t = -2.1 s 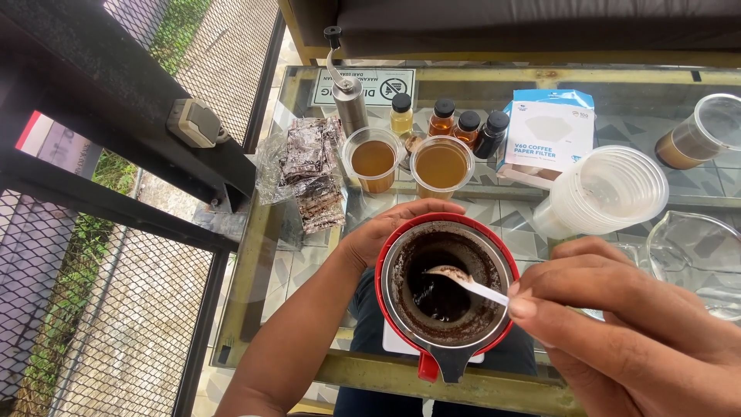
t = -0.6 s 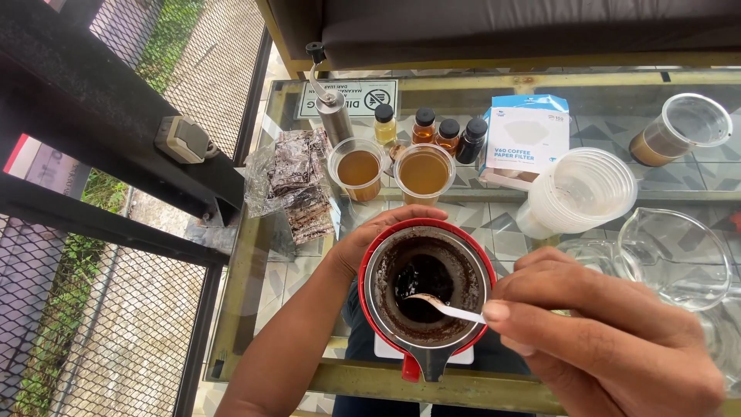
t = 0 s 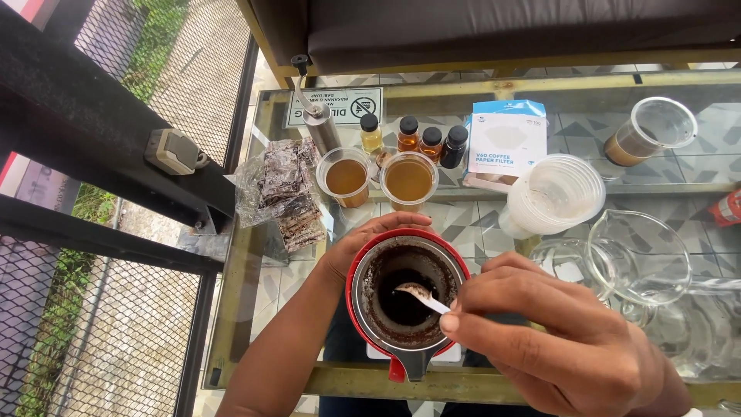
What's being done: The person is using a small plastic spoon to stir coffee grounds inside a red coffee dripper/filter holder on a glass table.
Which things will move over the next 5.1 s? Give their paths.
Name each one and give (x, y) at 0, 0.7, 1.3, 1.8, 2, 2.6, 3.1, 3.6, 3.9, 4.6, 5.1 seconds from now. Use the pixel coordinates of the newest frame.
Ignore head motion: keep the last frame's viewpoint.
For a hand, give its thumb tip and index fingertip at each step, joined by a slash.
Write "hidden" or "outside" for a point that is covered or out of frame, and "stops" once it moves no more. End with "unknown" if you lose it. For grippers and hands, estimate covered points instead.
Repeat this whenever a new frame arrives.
small white plastic spoon: (430, 301) (425, 286) (419, 307) (423, 303) (427, 318) (428, 299) (424, 293) (425, 314) (422, 296) (418, 298) (420, 284)
right hand: (485, 338)/(453, 324) (479, 330)/(435, 309) (476, 336)/(441, 309) (475, 339)/(445, 317) (496, 337)/(462, 321) (480, 341)/(445, 317) (470, 325)/(446, 294) (486, 346)/(449, 330) (476, 334)/(444, 315) (477, 327)/(452, 306) (470, 310)/(451, 291)

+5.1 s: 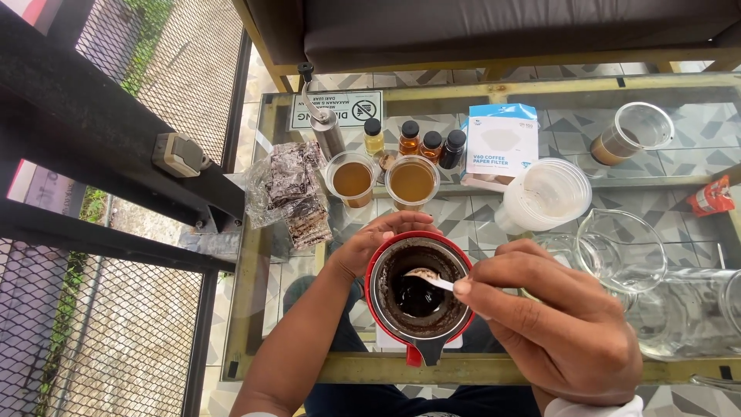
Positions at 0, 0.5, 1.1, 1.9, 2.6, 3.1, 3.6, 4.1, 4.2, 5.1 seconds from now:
small white plastic spoon: (438, 281) (444, 284) (437, 303) (434, 302) (429, 286) (427, 294) (428, 291) (431, 291) (431, 286) (433, 297)
right hand: (481, 303)/(465, 287) (484, 301)/(467, 280) (480, 313)/(466, 295) (485, 317)/(462, 301) (473, 308)/(451, 292) (471, 311)/(448, 288) (474, 316)/(447, 298) (469, 304)/(451, 286) (471, 303)/(454, 288) (477, 315)/(456, 296)

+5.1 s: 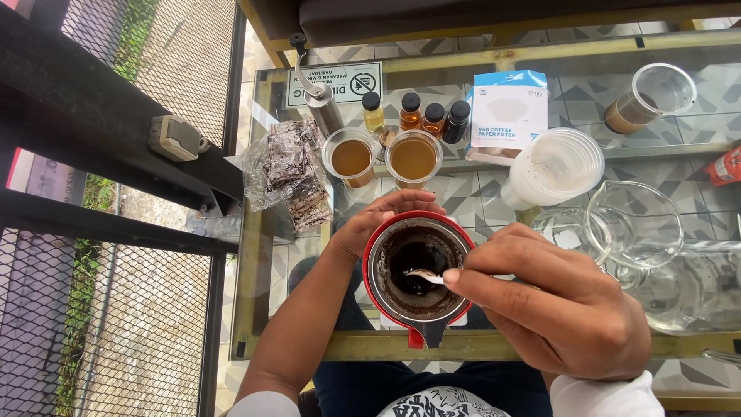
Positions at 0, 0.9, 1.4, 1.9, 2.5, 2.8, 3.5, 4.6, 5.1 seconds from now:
small white plastic spoon: (432, 278) (434, 278) (431, 288) (436, 265) (432, 282) (438, 268) (432, 282) (436, 286) (437, 263)
right hand: (479, 296)/(456, 276) (486, 300)/(458, 283) (484, 317)/(460, 302) (477, 284)/(464, 273) (482, 295)/(471, 286) (485, 282)/(465, 270) (481, 301)/(465, 285) (483, 300)/(474, 282) (470, 296)/(460, 278)

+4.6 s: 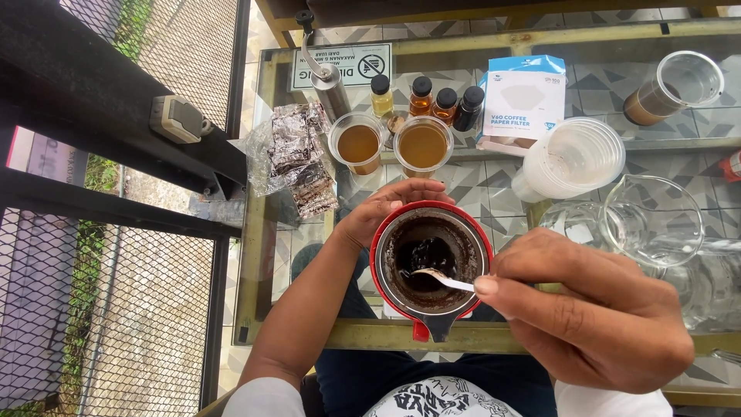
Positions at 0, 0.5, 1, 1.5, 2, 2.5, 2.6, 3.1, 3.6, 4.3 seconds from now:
small white plastic spoon: (449, 281) (451, 258) (448, 282) (457, 288) (450, 272) (451, 252) (453, 251) (453, 254) (447, 262) (447, 262)
right hand: (499, 298)/(490, 279) (485, 293)/(475, 274) (497, 308)/(479, 287) (512, 300)/(508, 282) (499, 291)/(503, 281) (488, 274)/(486, 263) (503, 280)/(502, 272) (499, 284)/(483, 271) (505, 292)/(473, 272) (508, 296)/(473, 275)

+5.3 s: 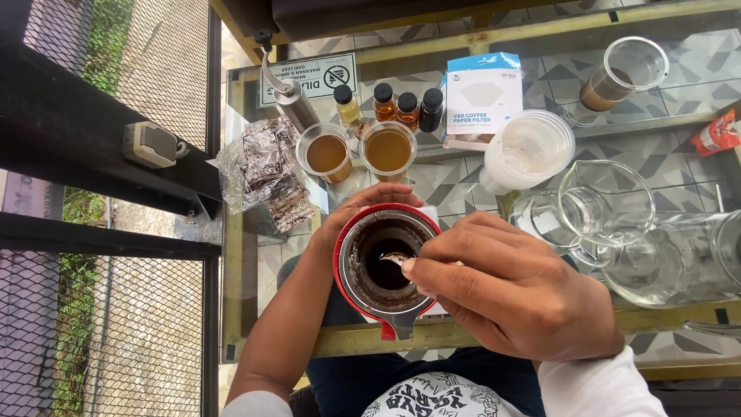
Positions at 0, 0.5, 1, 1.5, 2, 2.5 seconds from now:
small white plastic spoon: (399, 259) (405, 261) (431, 233) (416, 200) stops
left hand: (370, 208)/(410, 192) (367, 204)/(407, 188) (352, 208)/(382, 191) (324, 254)/(340, 236) (338, 265)/(347, 248) (359, 271)/(363, 251)
right hand: (434, 289)/(411, 268) (432, 284)/(422, 261) (480, 282)/(484, 229) (475, 288)/(473, 277) (455, 287)/(449, 269) (461, 288)/(456, 268)

